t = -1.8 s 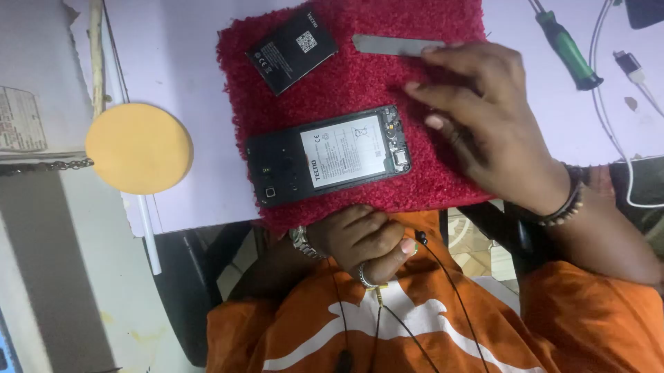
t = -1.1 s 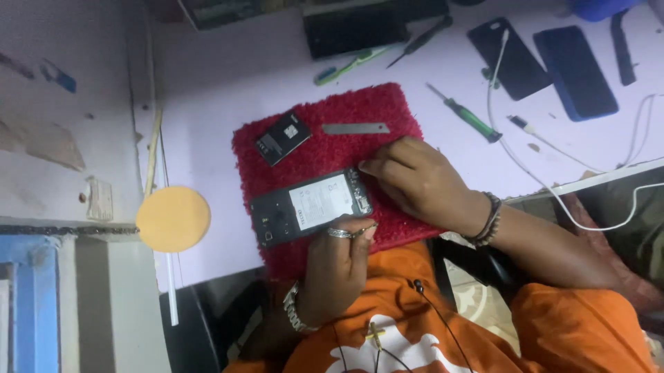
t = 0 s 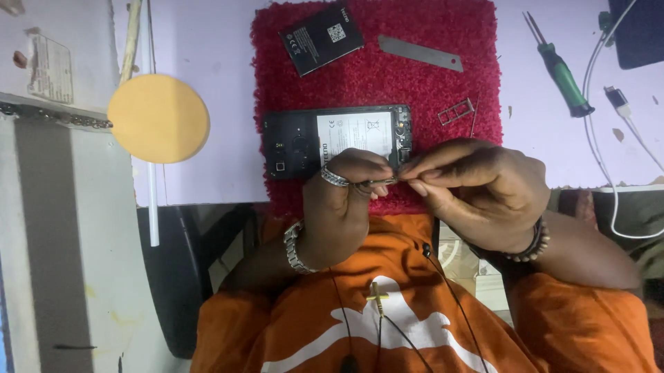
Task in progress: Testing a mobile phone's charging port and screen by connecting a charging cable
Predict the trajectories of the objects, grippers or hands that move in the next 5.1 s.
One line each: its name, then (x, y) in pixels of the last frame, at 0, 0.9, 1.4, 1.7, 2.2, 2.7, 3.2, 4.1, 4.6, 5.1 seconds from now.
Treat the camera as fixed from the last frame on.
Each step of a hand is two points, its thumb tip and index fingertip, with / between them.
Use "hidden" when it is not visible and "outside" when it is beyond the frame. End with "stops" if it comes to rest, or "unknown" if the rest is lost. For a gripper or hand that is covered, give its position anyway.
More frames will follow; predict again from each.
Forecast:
small green circuit board: (380, 182) (377, 179) (376, 186) (373, 189) stops
short metal pin tool: (399, 178) (395, 178) (392, 178) (391, 180) (389, 184) (386, 187) hidden hidden hidden (389, 186)
left hand: (372, 173)/(386, 174) (369, 170)/(386, 169) (365, 176)/(381, 175) (363, 178)/(376, 180) (360, 182)/(375, 183) (361, 186)/(375, 186) stops
right hand: (411, 192)/(430, 179) (423, 198)/(414, 183) (405, 195)/(425, 189) (394, 193)/(418, 187) (400, 197)/(415, 188) (394, 199)/(414, 193) (410, 211)/(408, 190) (430, 218)/(418, 200) (407, 207)/(418, 193) (406, 197)/(429, 191)

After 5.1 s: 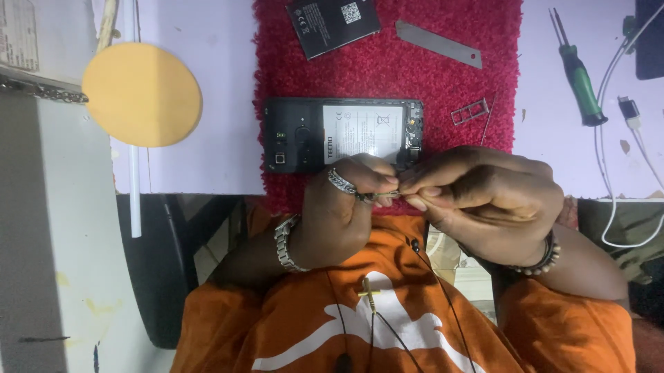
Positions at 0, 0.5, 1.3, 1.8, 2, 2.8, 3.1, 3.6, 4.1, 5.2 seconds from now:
short metal pin tool: (400, 194) hidden hidden hidden hidden hidden hidden (401, 195) (400, 198) (452, 142)
left hand: (362, 191)/(385, 186) (364, 190)/(388, 187) (372, 184)/(391, 186) (365, 192)/(384, 187) (361, 194)/(384, 188) (365, 188)/(392, 187) (364, 187)/(390, 187) (361, 192)/(387, 187) (359, 194)/(385, 189) (417, 330)/(430, 323)
right hand: (418, 207)/(444, 204) (412, 213)/(438, 202) (414, 206)/(433, 216) (430, 220)/(431, 204) (421, 214)/(428, 198) (418, 217)/(449, 223) (417, 212)/(450, 228) (432, 213)/(425, 197) (419, 226)/(437, 203) (465, 137)/(491, 145)

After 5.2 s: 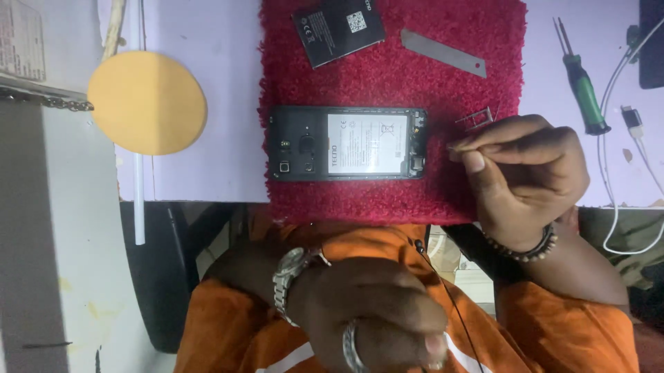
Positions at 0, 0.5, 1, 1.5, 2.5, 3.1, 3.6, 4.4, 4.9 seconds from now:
small green circuit board: hidden (428, 248) (398, 204) (390, 186) (376, 194) (378, 191) hidden hidden (390, 171)
green and white toothbrush: hidden hidden hidden outside (447, 199) (440, 205) (435, 221) (450, 215) (519, 67)
short metal pin tool: (456, 150) (445, 135) (433, 119) stops
left hand: (424, 345)/(437, 338) (405, 238)/(424, 243) (392, 197)/(403, 199) (389, 175)/(398, 180) (385, 184)/(385, 183) (371, 184)/(379, 182) (372, 180)/(368, 190) (367, 173)/(364, 184) (390, 171)/(390, 166)
right hand: (471, 148)/(498, 156) (453, 124)/(452, 108) (564, 49)/(562, 24) (489, 6)/outside (479, 214)/(453, 192) (460, 226)/(434, 203) (454, 239)/(421, 206) (451, 229)/(432, 213) (623, 96)/(663, 85)

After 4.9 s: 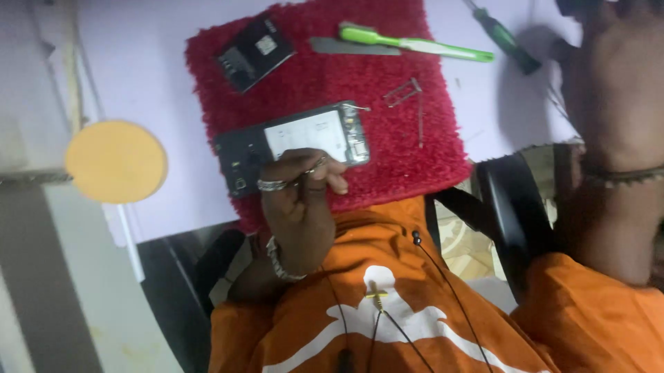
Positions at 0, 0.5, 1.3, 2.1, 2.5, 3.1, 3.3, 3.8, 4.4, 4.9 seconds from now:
small green circuit board: (315, 166) (324, 168) (346, 175) (366, 163) (367, 167) (380, 173) stops
white charging cable with black plug: (550, 55) (535, 58) (425, 145) (402, 161) (399, 166) (405, 166) (405, 164) (404, 165) (406, 165) (413, 168)
left hand: (316, 166)/(315, 162) (343, 170)/(331, 143) (357, 178)/(331, 124) (358, 169)/(370, 134) (360, 167)/(362, 146) (374, 169)/(374, 153) (375, 170)/(377, 156) (375, 172)/(377, 158) (377, 172)/(381, 157) (376, 173)/(376, 160)
right hand: (536, 38)/(567, 18) (519, 121)/(517, 97) (408, 160)/(416, 122) (405, 177)/(423, 162) (398, 182)/(420, 166) (408, 182)/(418, 161) (410, 177)/(421, 164) (405, 181)/(412, 154) (409, 179)/(414, 152) (417, 179)/(422, 156)

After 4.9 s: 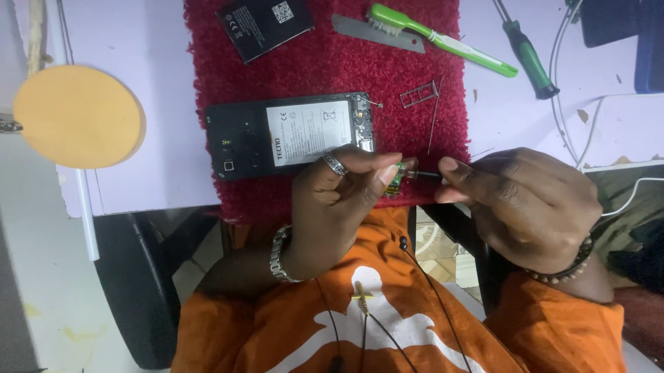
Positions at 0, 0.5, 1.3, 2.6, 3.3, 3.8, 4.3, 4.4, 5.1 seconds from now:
small green circuit board: (395, 180) (396, 181) (396, 180) (396, 181) (395, 179) (394, 178) (312, 219) (324, 213) (395, 176)
white charging cable with black plug: (426, 176) (422, 173) (422, 174) (421, 175) (422, 171) (430, 173) (462, 82) stops
left hand: (390, 177)/(392, 163) (390, 176)/(392, 163) (391, 177)/(393, 162) (390, 176)/(393, 163) (388, 175)/(393, 160) (386, 175)/(390, 159) (304, 223)/(300, 222) (332, 249)/(321, 240) (337, 228)/(327, 199)
right hand: (432, 189)/(445, 166) (424, 188)/(439, 164) (422, 189)/(438, 165) (422, 191)/(437, 162) (419, 187)/(470, 151) (459, 150)/(468, 162) (468, 108)/(486, 117) (411, 184)/(435, 184) (385, 196)/(410, 153)

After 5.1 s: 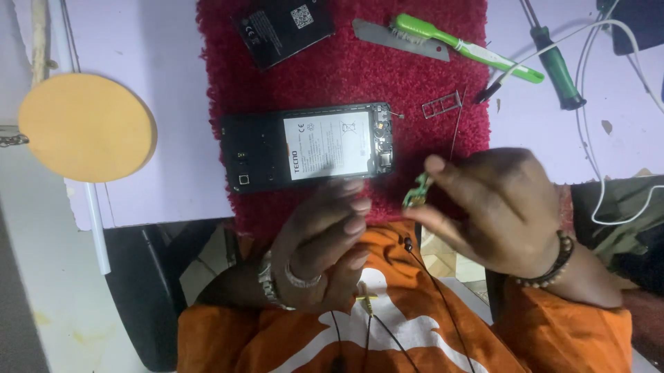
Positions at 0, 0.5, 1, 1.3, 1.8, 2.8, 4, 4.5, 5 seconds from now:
small green circuit board: (418, 191) (406, 158) (421, 148) (392, 161) (378, 159) (363, 152) (368, 163) (375, 164) (370, 147)
opened black Tecno phone: (308, 147) (309, 148) (292, 164) (283, 164) stops
left hand: (358, 246)/(354, 221) (393, 222)/(365, 115) (368, 223)/(336, 124) (369, 222)/(328, 121) (363, 224)/(324, 119) stops
right hand: (406, 210)/(437, 169) (396, 187)/(417, 135) (411, 177)/(428, 124) (389, 194)/(397, 133) (381, 195)/(385, 130) (376, 185)/(377, 139) (370, 192)/(376, 147) (374, 190)/(389, 147) (391, 162)/(394, 157)

